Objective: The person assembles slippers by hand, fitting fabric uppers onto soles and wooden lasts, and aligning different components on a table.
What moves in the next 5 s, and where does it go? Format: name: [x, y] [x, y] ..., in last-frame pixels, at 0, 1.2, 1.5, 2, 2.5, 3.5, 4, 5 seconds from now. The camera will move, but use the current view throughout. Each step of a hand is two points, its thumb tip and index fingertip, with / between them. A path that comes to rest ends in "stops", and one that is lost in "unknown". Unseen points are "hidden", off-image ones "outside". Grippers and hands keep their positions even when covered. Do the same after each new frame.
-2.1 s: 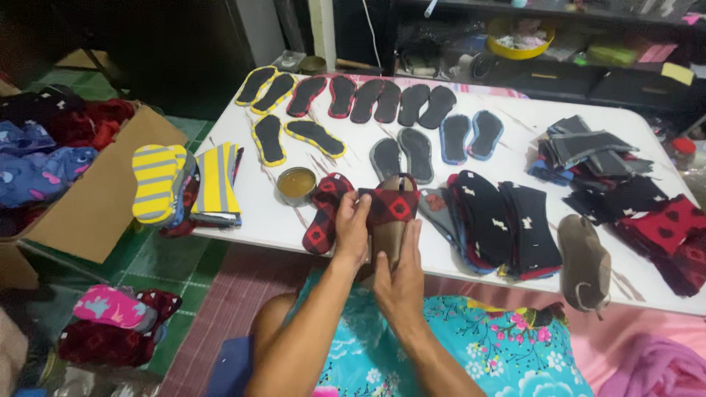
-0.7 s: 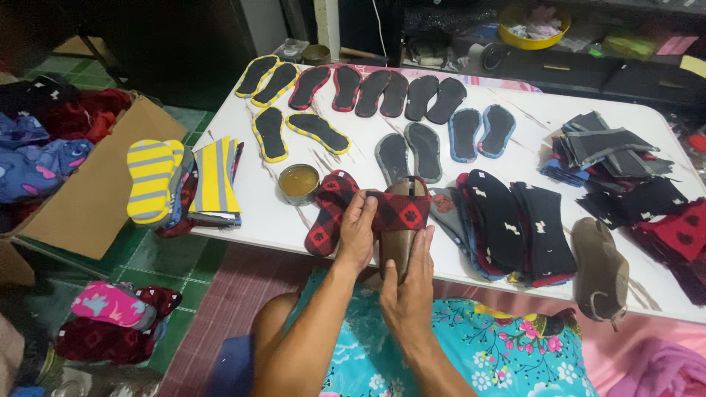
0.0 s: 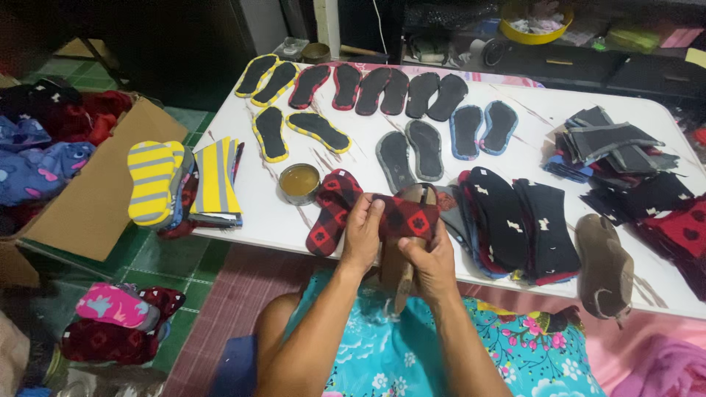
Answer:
red plaid slipper: [402, 224] [405, 227] [406, 230] [409, 229] [418, 220] [417, 220] [410, 223] [392, 210]
wooden shoe last: [403, 251] [407, 252] [406, 253] [407, 254] [416, 247] [412, 246] [406, 250] [397, 237]
left hand: [380, 201]/[390, 204] [382, 201]/[390, 208] [385, 203]/[395, 206] [406, 203]/[411, 197] [385, 221]/[397, 225] [382, 210]/[392, 205] [383, 210]/[396, 216] [369, 203]/[379, 199]
right hand: [403, 242]/[414, 210] [410, 250]/[427, 210] [408, 250]/[425, 209] [413, 247]/[421, 210] [430, 236]/[426, 209] [426, 238]/[422, 209] [411, 242]/[418, 209] [409, 245]/[416, 216]

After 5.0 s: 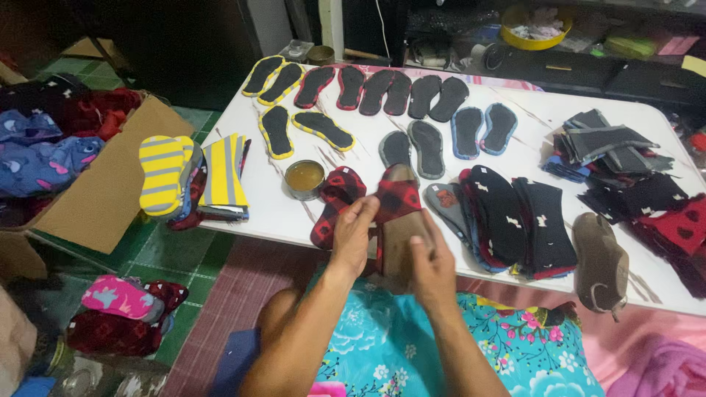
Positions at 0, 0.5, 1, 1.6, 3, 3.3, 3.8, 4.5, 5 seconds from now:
red plaid slipper: [397, 206] [397, 221] [404, 230] [402, 231] [360, 185] [344, 198] [340, 206] [315, 212] [343, 212]
red plaid slipper: [335, 205] [335, 205] [335, 205] [335, 205] [335, 205] [345, 203] [362, 198] [384, 192] [398, 214]
wooden shoe last: [402, 232] hidden hidden hidden [387, 248] [410, 251] [428, 233] [446, 240] [446, 240]
left hand: [376, 198]/[385, 195] [376, 195]/[390, 185] [379, 195]/[394, 187] [403, 212]/[405, 194] [335, 183]/[385, 188] [307, 176]/[357, 166] [292, 174]/[361, 173] [273, 187]/[329, 181] [302, 187]/[353, 178]
right hand: [413, 239]/[420, 212] [432, 218]/[429, 214] [435, 203]/[410, 203] [407, 225]/[414, 190] [400, 259]/[418, 243] [418, 260]/[435, 245] [429, 235]/[447, 207] [405, 199]/[406, 174] [412, 228]/[432, 185]

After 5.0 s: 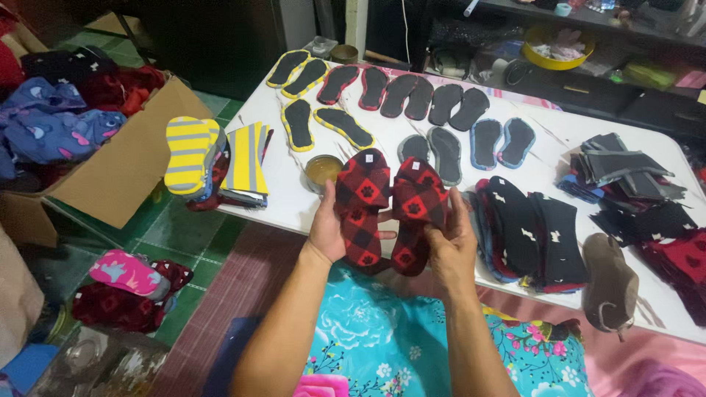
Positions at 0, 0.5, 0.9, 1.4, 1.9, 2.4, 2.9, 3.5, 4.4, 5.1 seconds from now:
red plaid slipper: [362, 207] [359, 215] [360, 221] [362, 222] [357, 224] [360, 224] [370, 212] [379, 222] [373, 205] [373, 205]
red plaid slipper: [416, 214] [413, 217] [414, 221] [416, 221] [413, 222] [417, 225] [420, 224] [416, 225] [378, 231] [559, 269]
left hand: [324, 180]/[374, 175] [321, 184]/[376, 183] [324, 191]/[374, 188] [320, 200]/[367, 197] [319, 208]/[364, 202] [322, 204]/[367, 200] [340, 184]/[374, 182] [370, 182]/[370, 172] [367, 189]/[371, 187] [559, 225]/[562, 219]
right hand: [429, 229]/[451, 189] [422, 243]/[448, 190] [437, 247]/[448, 198] [430, 250]/[442, 200] [440, 233]/[438, 207] [445, 233]/[445, 205] [450, 229]/[448, 202] [447, 229]/[443, 211] [482, 241]/[488, 227] [621, 286]/[638, 274]

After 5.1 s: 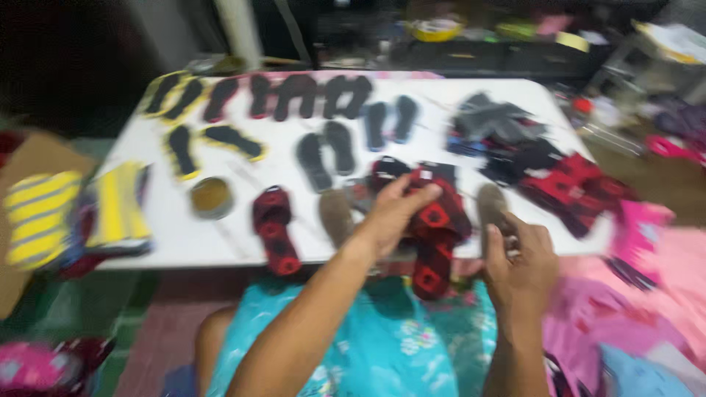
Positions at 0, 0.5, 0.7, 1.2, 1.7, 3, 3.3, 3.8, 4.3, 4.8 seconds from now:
red plaid slipper: [437, 229] [441, 226] [423, 209] [327, 200] [305, 217] [285, 256] [286, 259] [285, 257] [299, 224] [299, 221]
wooden shoe last: [493, 215] [498, 224] [500, 220] [347, 262] [314, 242] [285, 278] [284, 283] [284, 283] [301, 243] [301, 241]
left hand: [431, 189]/[437, 181] [431, 179]/[440, 176] [405, 164]/[416, 159] [290, 168]/[313, 154] [292, 235]/[297, 177] [281, 257]/[285, 224] [273, 266]/[282, 227] [272, 263]/[282, 228] [286, 219]/[294, 194] [285, 217]/[298, 195]
right hand: [491, 229]/[502, 214] [496, 237]/[502, 225] [501, 259]/[522, 229] [352, 305]/[369, 267] [318, 291]/[336, 259] [319, 218]/[295, 221] [313, 228]/[299, 228] [307, 233]/[291, 224] [321, 199]/[306, 202] [325, 200]/[314, 197]

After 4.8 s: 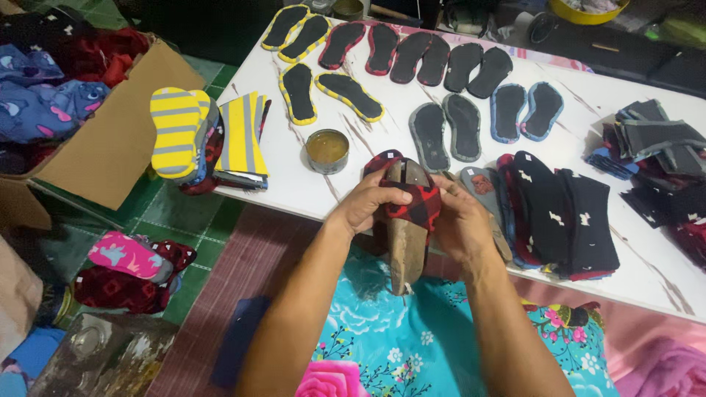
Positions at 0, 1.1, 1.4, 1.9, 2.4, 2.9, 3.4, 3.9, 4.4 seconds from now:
red plaid slipper: [411, 205] [405, 202] [411, 204] [408, 202] [408, 201] [412, 202] [419, 195] [405, 169] [424, 213]
wooden shoe last: [408, 226] [404, 224] [408, 226] [406, 226] [408, 226] [409, 225] [419, 217] [434, 239] [656, 274]
left hand: [403, 199]/[419, 178] [403, 194]/[415, 176] [405, 195]/[418, 176] [407, 189]/[414, 172] [408, 189]/[414, 174] [413, 192]/[415, 170] [396, 167]/[420, 170] [363, 148]/[426, 153] [371, 156]/[431, 165]
right hand: [443, 190]/[431, 183] [427, 181]/[414, 180] [428, 181]/[417, 175] [438, 203]/[437, 195] [436, 199]/[437, 190] [436, 240]/[449, 218] [406, 253]/[443, 215] [432, 295]/[450, 245] [650, 289]/[675, 264]

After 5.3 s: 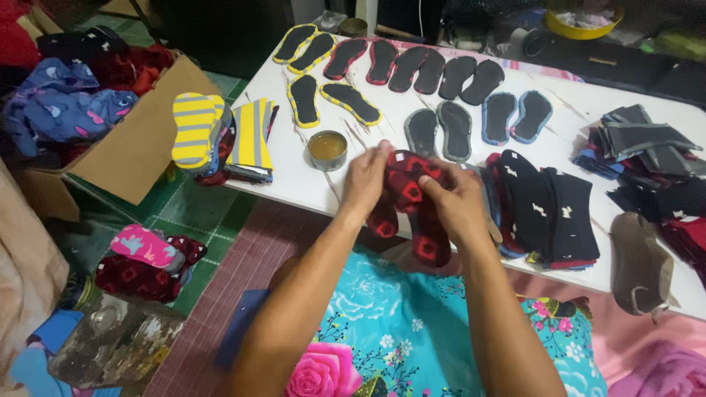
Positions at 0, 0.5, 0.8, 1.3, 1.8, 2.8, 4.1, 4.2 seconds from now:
red plaid slipper: [383, 215] [381, 197] [374, 140] [425, 126] [555, 197] [330, 149] [338, 142] [366, 142]
red plaid slipper: [419, 204] [426, 198] [466, 165] [465, 176] [546, 260] [361, 198] [344, 187] [364, 187]
left hand: [385, 144]/[388, 161] [387, 198]/[358, 171] [373, 171]/[359, 151] [421, 171]/[404, 140] [517, 234]/[525, 195] [342, 185]/[340, 167] [340, 211]/[325, 170] [348, 218]/[342, 182]
right hand: [423, 180]/[427, 164] [454, 176]/[451, 173] [490, 177]/[532, 147] [475, 188]/[504, 182] [566, 279]/[569, 280] [367, 213]/[381, 193] [356, 215]/[370, 192] [369, 215]/[387, 193]

